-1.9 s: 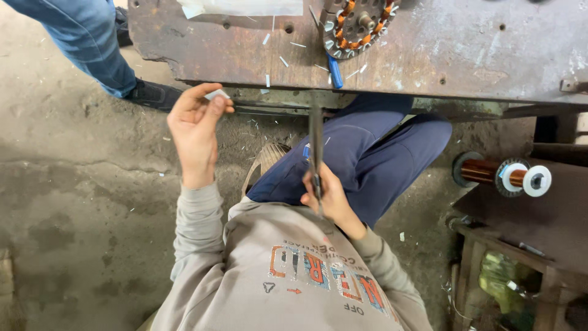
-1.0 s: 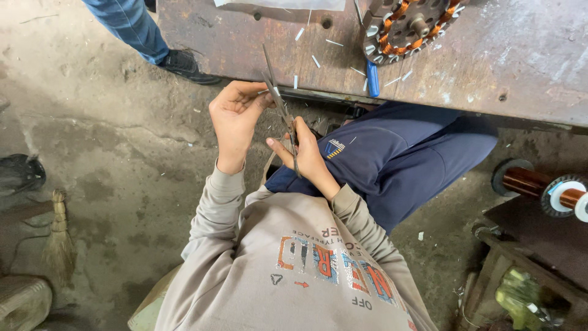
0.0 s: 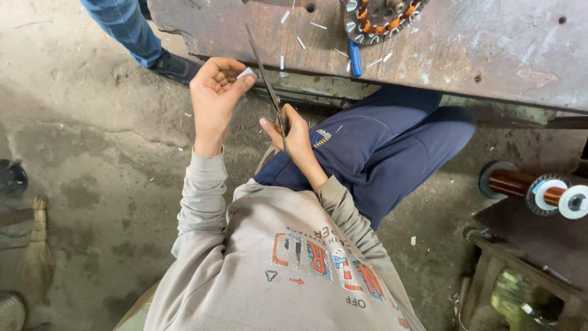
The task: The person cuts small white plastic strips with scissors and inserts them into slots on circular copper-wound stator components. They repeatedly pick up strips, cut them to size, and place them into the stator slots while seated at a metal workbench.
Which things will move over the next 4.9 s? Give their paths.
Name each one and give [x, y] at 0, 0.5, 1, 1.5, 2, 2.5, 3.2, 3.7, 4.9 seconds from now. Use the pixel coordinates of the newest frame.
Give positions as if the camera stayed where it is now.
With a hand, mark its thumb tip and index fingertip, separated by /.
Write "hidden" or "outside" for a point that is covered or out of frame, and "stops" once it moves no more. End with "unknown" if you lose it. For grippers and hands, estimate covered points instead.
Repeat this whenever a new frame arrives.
large metal scissors: [276, 103] [279, 113] [271, 127] [278, 128] [277, 128] [275, 126] [272, 132] [279, 132] [283, 126]
small white plastic strip: [246, 74] [232, 57] [229, 50] [252, 61] [224, 55] [238, 57] [233, 53] [252, 65] [231, 66]
left hand: [250, 77]/[242, 65] [239, 61]/[234, 49] [227, 53]/[218, 35] [247, 64]/[241, 49] [234, 62]/[221, 41] [243, 63]/[237, 49] [226, 53]/[218, 38] [250, 68]/[241, 54] [244, 68]/[240, 59]
right hand: [262, 121]/[284, 127] [263, 135]/[275, 135] [262, 153]/[265, 142] [265, 145]/[279, 148] [262, 147]/[272, 141] [261, 146]/[273, 144] [260, 153]/[273, 150] [264, 151]/[281, 151] [267, 141]/[276, 142]

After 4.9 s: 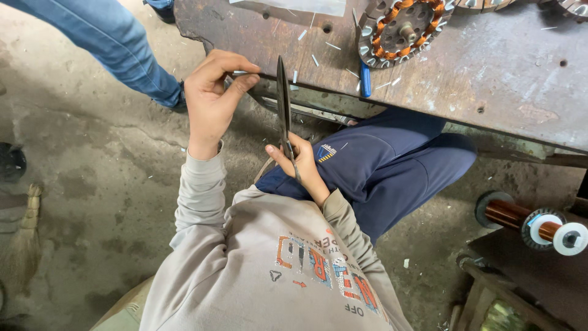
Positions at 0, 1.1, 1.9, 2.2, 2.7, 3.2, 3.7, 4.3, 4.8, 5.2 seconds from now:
large metal scissors: [286, 136] [287, 143] [323, 187] [328, 184] [330, 166] [309, 132] [311, 137] [364, 187] [336, 182] [336, 182]
small white plastic strip: [243, 73] [270, 76] [255, 67] [342, 92] [273, 50] [290, 92] [293, 94] [298, 84] [358, 113] [364, 118]
left hand: [255, 76]/[252, 67] [265, 79]/[257, 64] [250, 74]/[244, 61] [333, 96]/[336, 85] [276, 57]/[274, 43] [292, 100]/[289, 87] [295, 99]/[292, 89] [294, 90]/[290, 81] [350, 118]/[351, 111] [356, 123]/[358, 117]
right hand: [269, 148]/[278, 151] [268, 159]/[280, 160] [333, 207]/[350, 201] [345, 209]/[350, 194] [324, 193]/[341, 182] [294, 160]/[313, 152] [299, 149]/[316, 155] [347, 206]/[366, 203] [359, 152]/[370, 139] [367, 126]/[371, 118]

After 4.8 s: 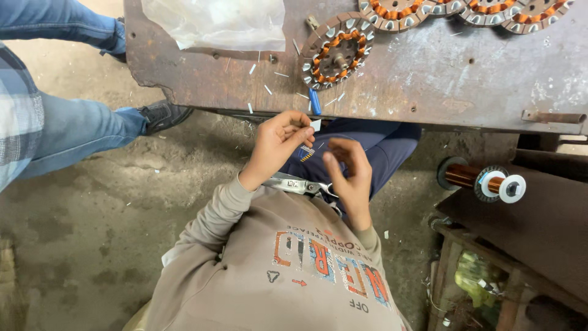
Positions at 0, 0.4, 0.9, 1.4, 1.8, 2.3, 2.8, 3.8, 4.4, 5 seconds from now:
small white plastic strip: [315, 125] [321, 129] [324, 132] [311, 130] [308, 81] hidden hidden hidden hidden hidden
copper-wound stator with white inserts: [336, 52] [336, 52] [336, 52] [336, 52] [336, 52] [340, 49] [335, 54] [335, 87] [372, 96] [364, 68]
left hand: [309, 131]/[309, 124] [315, 134]/[316, 127] [318, 133]/[319, 129] [305, 131]/[295, 127] [291, 86]/[293, 76] [304, 65]/[308, 48] [309, 72]/[307, 47] [331, 98]/[326, 78] [358, 81]/[360, 56] [360, 45]/[360, 37]
right hand: [322, 160]/[330, 146] [324, 137]/[327, 128] [329, 133]/[331, 127] [311, 134]/[315, 124] [310, 90]/[314, 80] [319, 69]/[318, 53] [321, 71]/[320, 37] [342, 95]/[349, 72] [375, 116]/[386, 105] [396, 95]/[437, 74]

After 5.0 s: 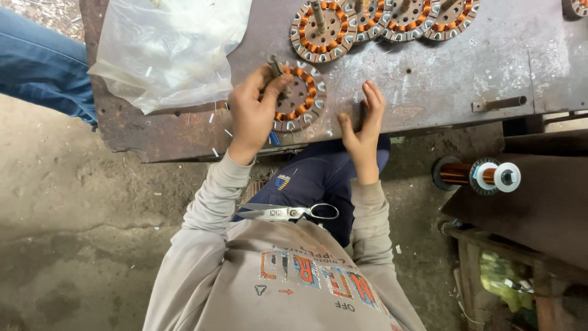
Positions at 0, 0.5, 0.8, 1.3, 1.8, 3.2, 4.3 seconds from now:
large metal scissors: [291, 212] [291, 212] [291, 212] [291, 212] [291, 212] hidden outside
copper-wound stator with white inserts: [292, 95] [279, 35] [280, 35] [279, 32] [279, 29] outside outside
left hand: [284, 77]/[284, 71] [276, 18]/[266, 18] [277, 18]/[269, 17] [269, 22]/[259, 5] [267, 18]/[258, 4] [385, 230]/[383, 218] outside
right hand: [338, 109]/[365, 84] [334, 102]/[348, 90] [334, 104]/[349, 90] [339, 107]/[353, 95] [342, 107]/[355, 97] [375, 79]/[390, 60] outside

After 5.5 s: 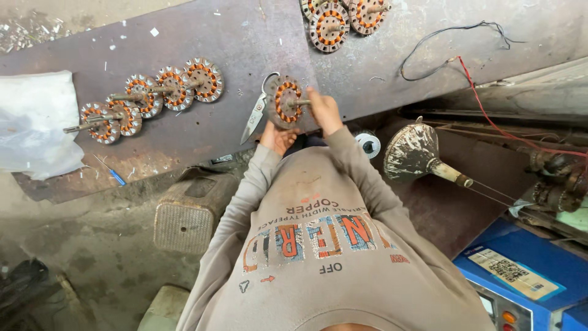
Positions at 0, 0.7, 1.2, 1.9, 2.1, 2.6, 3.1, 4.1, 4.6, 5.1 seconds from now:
copper-wound stator with shaft: [286, 101] [254, 61] [240, 56] stops
copper-wound stator with shaft: [368, 13] [368, 13] outside [358, 2] [358, 2] [348, 43] [329, 28] stops
copper-wound stator with shaft: hidden outside outside outside outside outside outside [411, 53] [319, 299] [258, 325]
left hand: [266, 102]/[298, 113] [278, 122]/[289, 118] [320, 102]/[320, 101] [327, 118]/[327, 116] [331, 130]/[330, 129] [341, 118]/[341, 117] [346, 110]/[344, 111] [302, 114]/[290, 100] [306, 198]/[304, 187] [261, 250]/[259, 249]
right hand: [310, 88]/[314, 111] [278, 48]/[286, 38] outside outside outside [368, 21]/[375, 32] outside [415, 33]/[412, 57] [330, 213]/[312, 192] [270, 218]/[268, 222]

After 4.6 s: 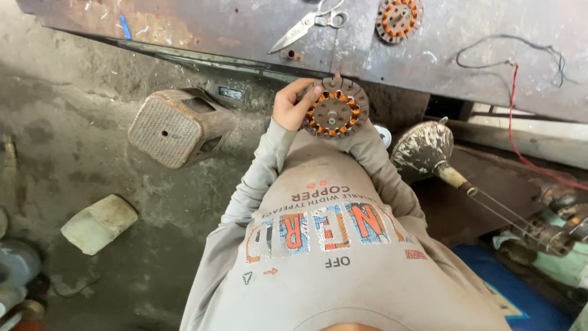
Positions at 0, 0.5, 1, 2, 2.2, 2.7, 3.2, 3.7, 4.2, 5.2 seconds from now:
copper-wound stator with shaft: [334, 109] [240, 138] [152, 88] outside outside outside outside outside outside [85, 3]
left hand: [315, 90]/[317, 84] [233, 128]/[228, 130] [128, 56]/[122, 60] outside outside outside outside outside outside outside
right hand: [329, 114]/[322, 90] [263, 100]/[251, 112] [184, 71]/[188, 72] [2, 30]/[21, 39] outside/[15, 38] outside/[4, 21] outside outside outside [128, 25]/[132, 27]

